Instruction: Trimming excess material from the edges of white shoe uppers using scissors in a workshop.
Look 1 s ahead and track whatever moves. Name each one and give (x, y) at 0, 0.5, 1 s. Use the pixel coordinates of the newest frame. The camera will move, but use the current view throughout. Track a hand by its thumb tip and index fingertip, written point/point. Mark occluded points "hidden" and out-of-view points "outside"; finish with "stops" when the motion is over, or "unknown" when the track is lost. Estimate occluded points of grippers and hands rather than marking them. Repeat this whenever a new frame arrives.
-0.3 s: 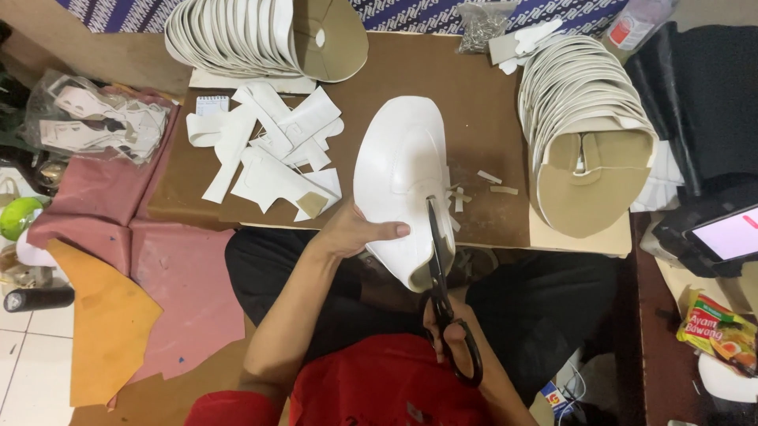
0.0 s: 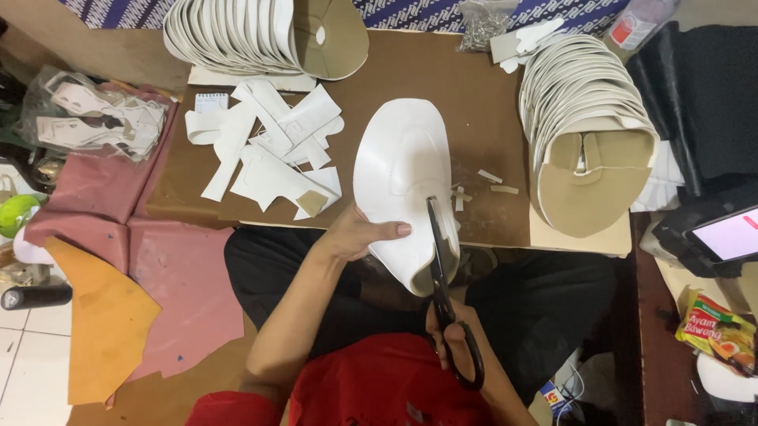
large black scissors: (445, 308) (449, 305) (467, 290)
left hand: (408, 230)/(417, 195) (406, 226)/(415, 196) (391, 214)/(403, 183)
right hand: (454, 331)/(435, 335) (460, 328)/(436, 337) (472, 321)/(442, 300)

